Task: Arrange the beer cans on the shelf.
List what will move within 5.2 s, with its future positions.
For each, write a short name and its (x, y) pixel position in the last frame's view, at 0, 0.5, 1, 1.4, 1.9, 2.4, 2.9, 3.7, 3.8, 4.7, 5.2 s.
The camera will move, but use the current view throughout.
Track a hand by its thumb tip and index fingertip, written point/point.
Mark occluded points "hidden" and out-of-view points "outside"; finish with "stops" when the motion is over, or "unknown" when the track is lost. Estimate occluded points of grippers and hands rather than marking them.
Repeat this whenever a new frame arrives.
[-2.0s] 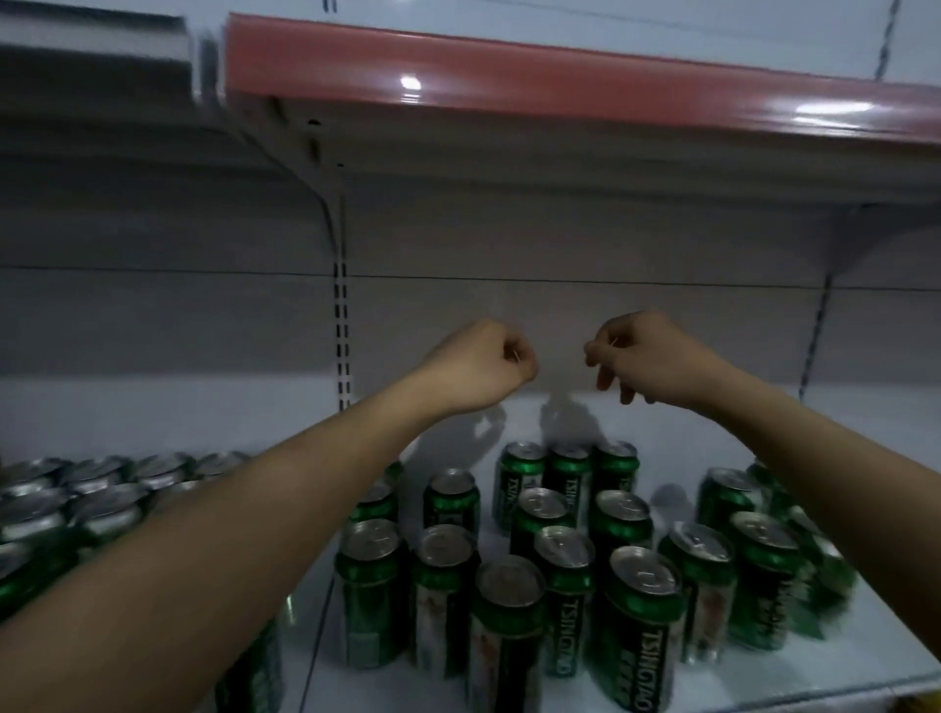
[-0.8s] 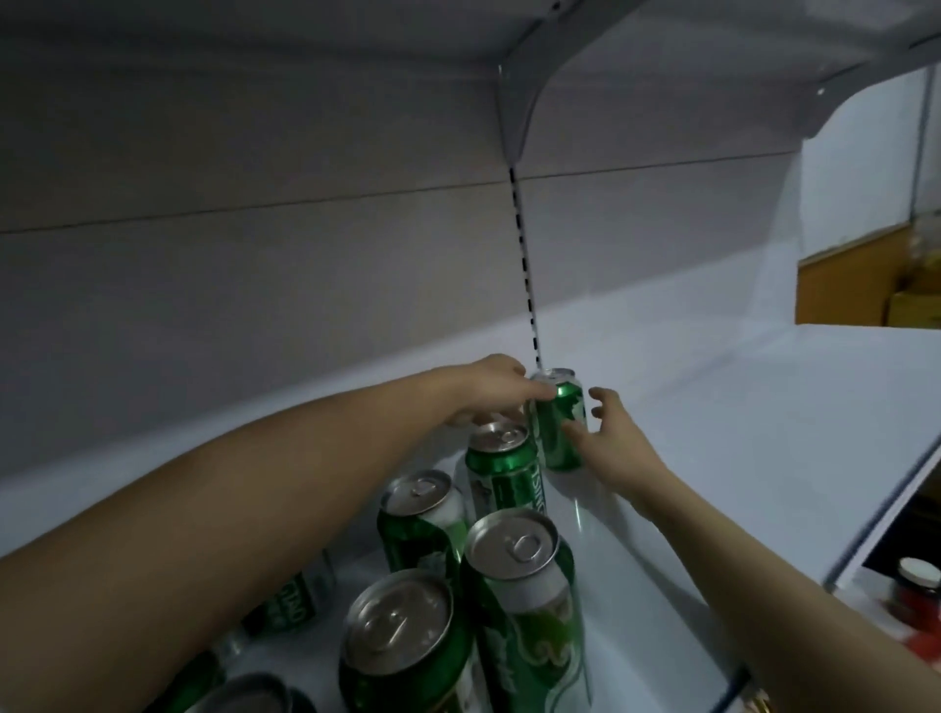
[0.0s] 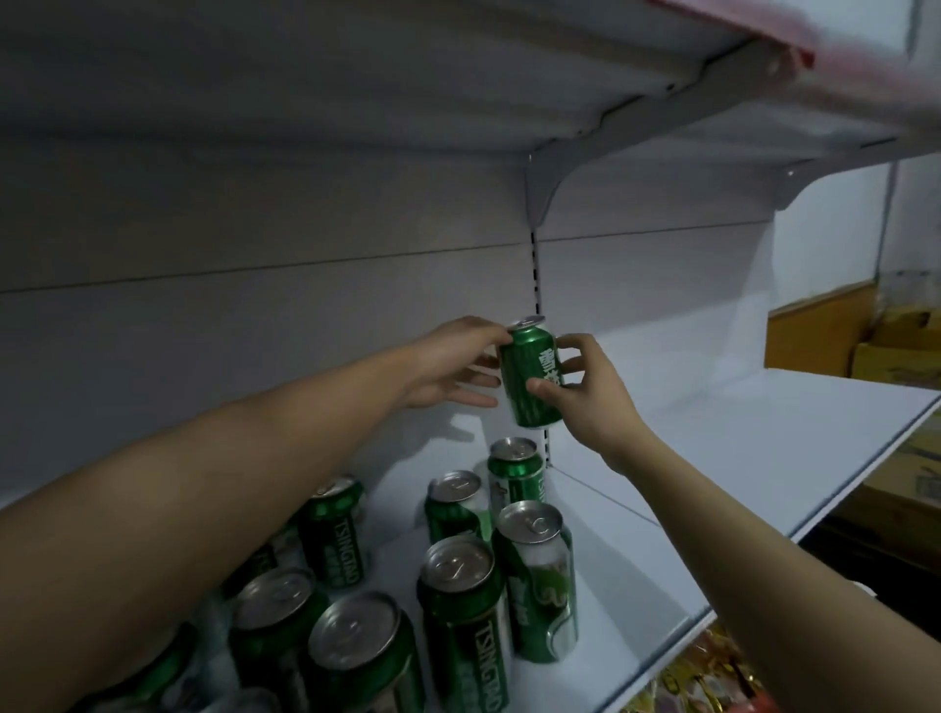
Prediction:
green Snow beer can: (531, 373) (268, 420) outside outside outside outside outside stops
green Snow beer can: (535, 581) (535, 581) (535, 581) (535, 581) (535, 581) (535, 581) (535, 581) (535, 581) (535, 581) (536, 582) (507, 482)
left hand: (511, 341)/(510, 341) (296, 374)/(242, 335) outside unknown
right hand: (531, 379)/(552, 341) (234, 444)/(323, 342) outside unknown

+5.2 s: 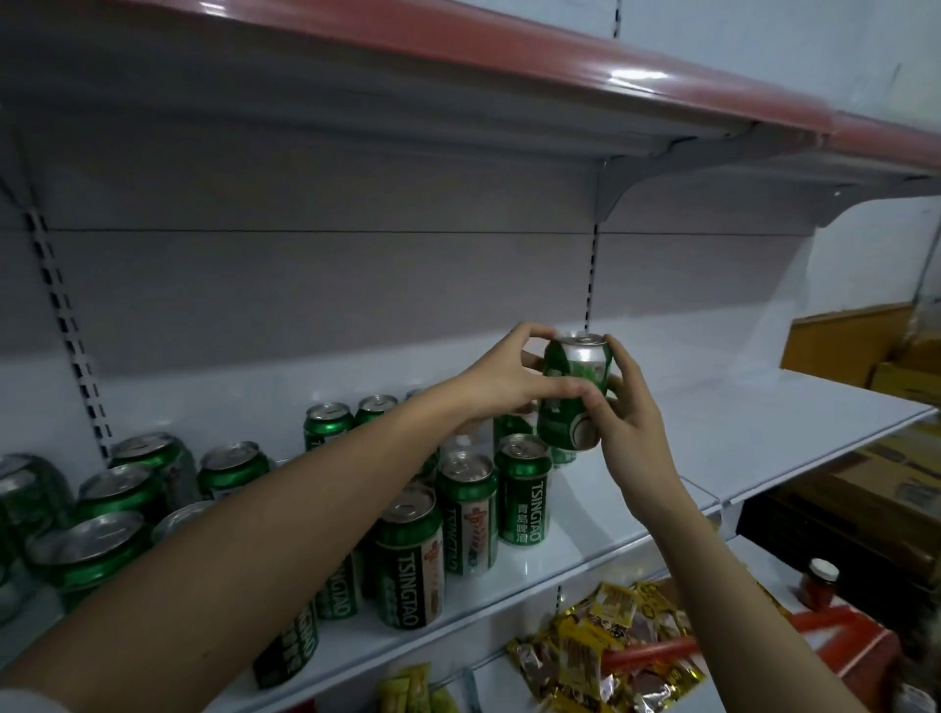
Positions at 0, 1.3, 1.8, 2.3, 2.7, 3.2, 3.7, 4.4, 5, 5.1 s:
green Snow beer can: (573, 391) (33, 401) (54, 428) (62, 496) (74, 492) stops
green Snow beer can: (513, 428) (513, 428) (513, 428) (513, 428) (513, 428) (513, 428) (513, 428) (520, 434) (516, 369) (508, 341)
left hand: (587, 384)/(561, 335) (59, 404)/(25, 330) (79, 446)/(55, 382) (85, 503)/(73, 437) (102, 455)/(77, 414) (245, 355)/(238, 357) (470, 382)/(465, 382) (537, 420)/(510, 395) (529, 339)/(498, 324) (515, 301)/(484, 295)
right hand: (585, 381)/(604, 332) (18, 376)/(66, 337) (47, 421)/(82, 376) (68, 490)/(92, 455) (94, 410)/(113, 409) (294, 299)/(296, 318) (476, 322)/(476, 338) (532, 424)/(536, 412) (534, 347)/(525, 332) (521, 327)/(512, 305)

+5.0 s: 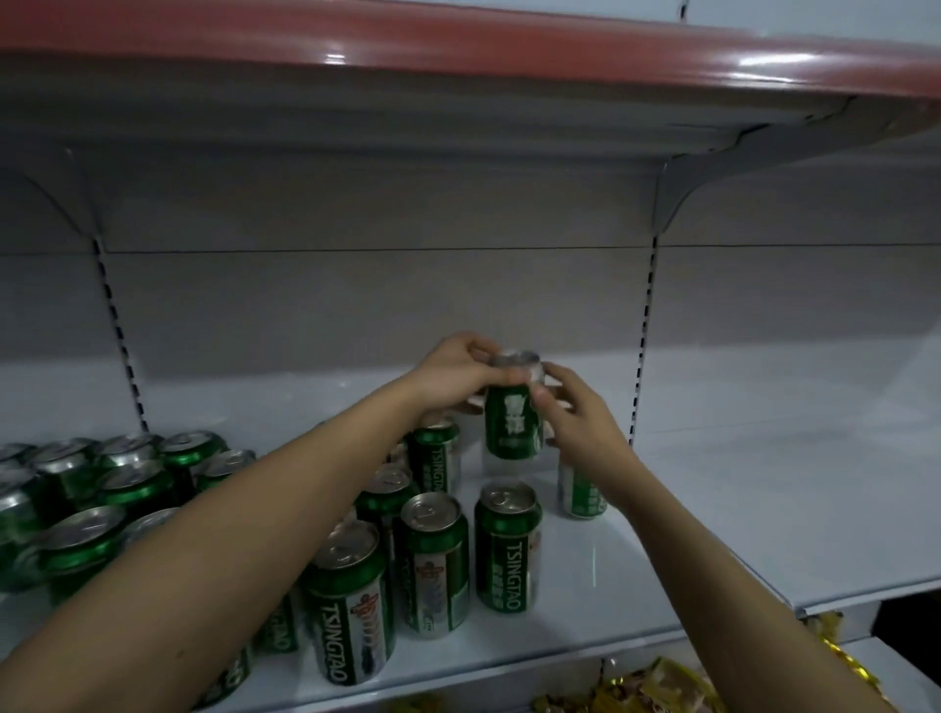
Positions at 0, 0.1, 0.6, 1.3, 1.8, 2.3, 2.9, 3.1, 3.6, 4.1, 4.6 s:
green Snow beer can: (513, 404) (498, 373) (270, 369) outside (10, 496) (15, 529) stops
green Tsingtao beer can: (194, 452) (194, 452) (194, 452) (194, 452) (194, 452) (194, 452) (194, 452) (194, 452) (194, 452) (194, 452) (175, 416)
left hand: (530, 371)/(504, 350) (506, 327)/(483, 319) (294, 336)/(269, 298) (32, 418)/(12, 361) (63, 487)/(52, 430) (78, 524)/(78, 466) (160, 435)/(167, 416) (161, 461)/(166, 443) (162, 503)/(182, 453) (160, 457)/(177, 416) (172, 387)/(175, 364)
right hand: (533, 381)/(531, 362) (511, 357)/(513, 331) (270, 371)/(302, 333) outside/(15, 378) (31, 467)/(89, 444) (52, 482)/(94, 470) (180, 426)/(206, 435) (160, 454)/(194, 455) (212, 516)/(228, 497) (181, 429)/(216, 436) (176, 369)/(182, 375)

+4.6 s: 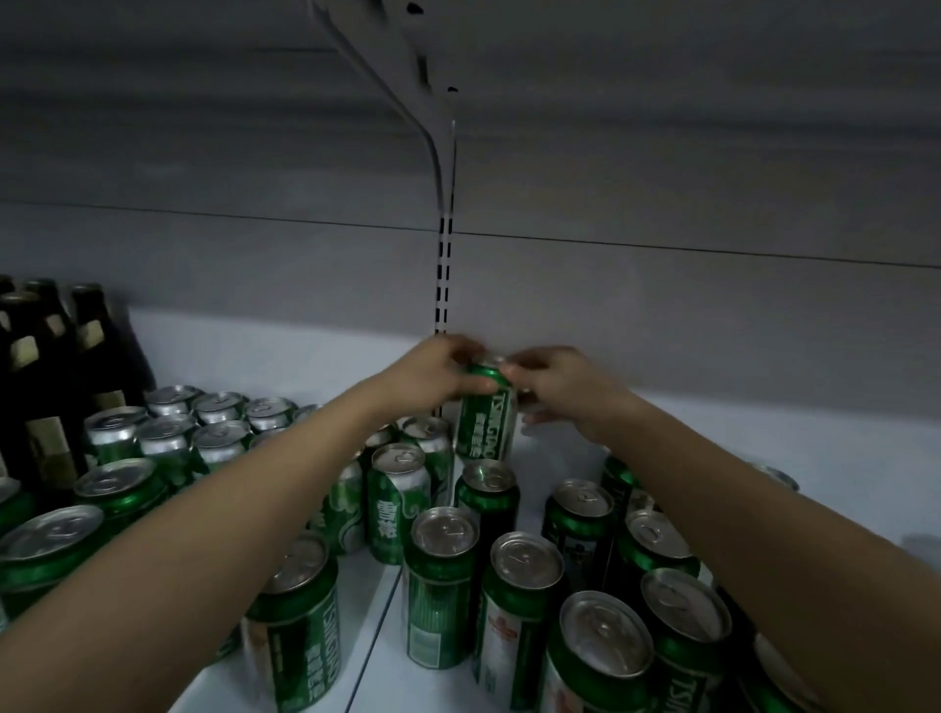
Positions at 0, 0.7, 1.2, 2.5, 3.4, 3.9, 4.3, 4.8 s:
green Tsingtao beer can: (487, 413) (487, 438) (482, 458) stops
green Tsingtao beer can: (487, 498) (487, 498) (487, 498) (472, 493) hidden hidden (473, 559) (473, 559)
green Tsingtao beer can: (441, 587) (441, 587) (441, 587) (441, 587) (440, 580) (443, 574) (471, 454) (542, 386)
left hand: (496, 384)/(491, 357) (477, 440)/(477, 406) (495, 431)/(500, 421) (488, 474)/(471, 440) (448, 587)/(405, 542) (454, 589)/(414, 524) (446, 456)/(426, 400) (539, 373)/(512, 299)
right hand: (502, 365)/(499, 372) (488, 421)/(503, 426) (500, 426)/(503, 434) (515, 463)/(506, 462) (449, 539)/(441, 518) (449, 531)/(448, 497) (484, 392)/(487, 373) (543, 339)/(550, 306)

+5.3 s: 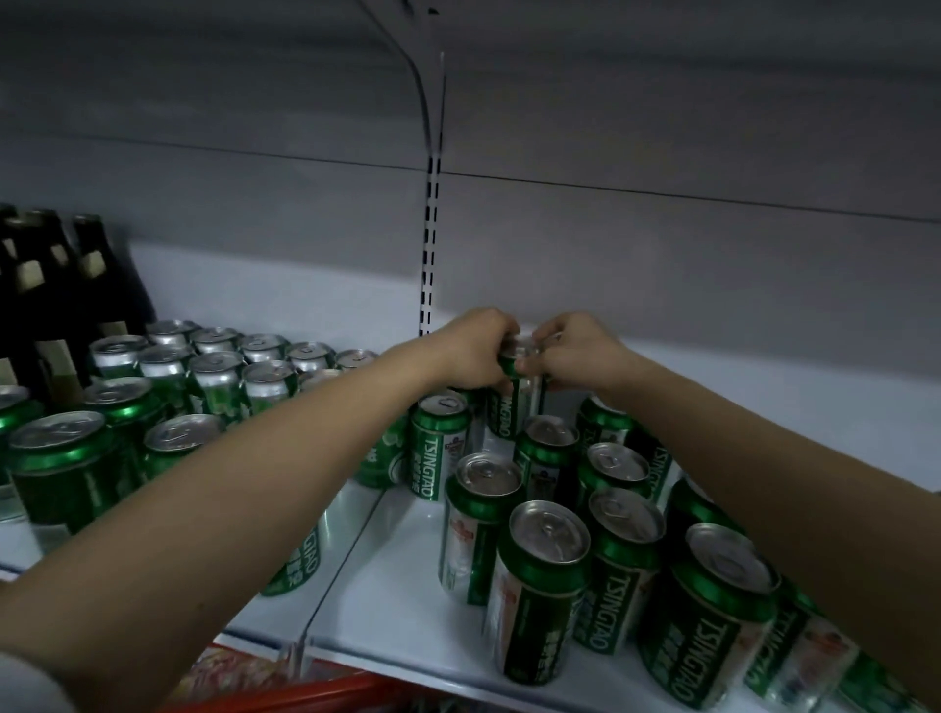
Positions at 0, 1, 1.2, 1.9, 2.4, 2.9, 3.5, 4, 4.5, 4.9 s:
green Tsingtao beer can: (515, 391) (533, 402) stops
green Tsingtao beer can: (547, 456) (547, 456) (547, 456) (548, 450) (527, 408) (505, 426) (532, 453) stops
green Tsingtao beer can: (604, 422) (604, 422) (604, 422) (604, 422) (604, 422) (604, 422) (604, 422) (620, 426) (621, 404) (584, 414)
left hand: (511, 392)/(507, 358) (552, 367)/(557, 348) (555, 399)/(556, 369) (553, 451)/(541, 408) (563, 384)/(523, 333) (513, 447)/(492, 398) (577, 389)/(561, 352) (618, 437)/(598, 411) (609, 389)/(599, 355) (580, 396)/(559, 360)
right hand: (517, 372)/(525, 358) (578, 333)/(568, 338) (582, 358)/(574, 368) (563, 437)/(560, 413) (528, 348)/(544, 349) (492, 411)/(515, 419) (587, 331)/(584, 342) (604, 387)/(632, 406) (606, 366)/(619, 364) (575, 376)/(584, 375)

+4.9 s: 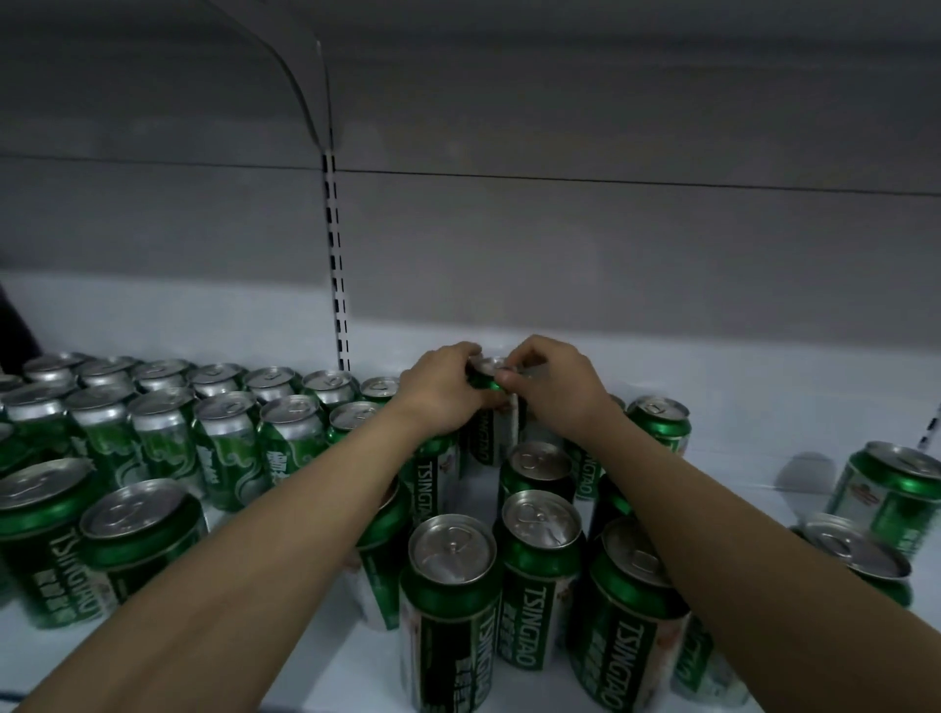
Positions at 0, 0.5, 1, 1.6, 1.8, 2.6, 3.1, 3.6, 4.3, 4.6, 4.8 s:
green Tsingtao beer can: (493, 413) (493, 439) (501, 396) stops
green Tsingtao beer can: (537, 472) (537, 472) (537, 472) (534, 471) (532, 453) (503, 386) (486, 447) (490, 460) (487, 476) stops
green Tsingtao beer can: (587, 463) (587, 463) (587, 463) (587, 463) (587, 463) (587, 463) (587, 463) (587, 463) (587, 463) (643, 430) (649, 431)
left hand: (505, 394)/(484, 358) (503, 416)/(495, 376) (525, 390)/(533, 362) (514, 492)/(532, 442) (514, 457)/(527, 408) (522, 381)/(499, 309) (499, 456)/(491, 381) (506, 450)/(505, 381) (604, 418)/(581, 370) (605, 439)/(589, 422) (606, 436)/(586, 421)
right hand: (498, 373)/(507, 371) (506, 405)/(515, 400) (536, 362)/(532, 372) (554, 479)/(534, 433) (551, 438)/(544, 396) (527, 324)/(527, 310) (484, 421)/(504, 424) (501, 389)/(522, 411) (620, 402)/(625, 409) (615, 430)/(613, 426) (624, 428)/(611, 418)

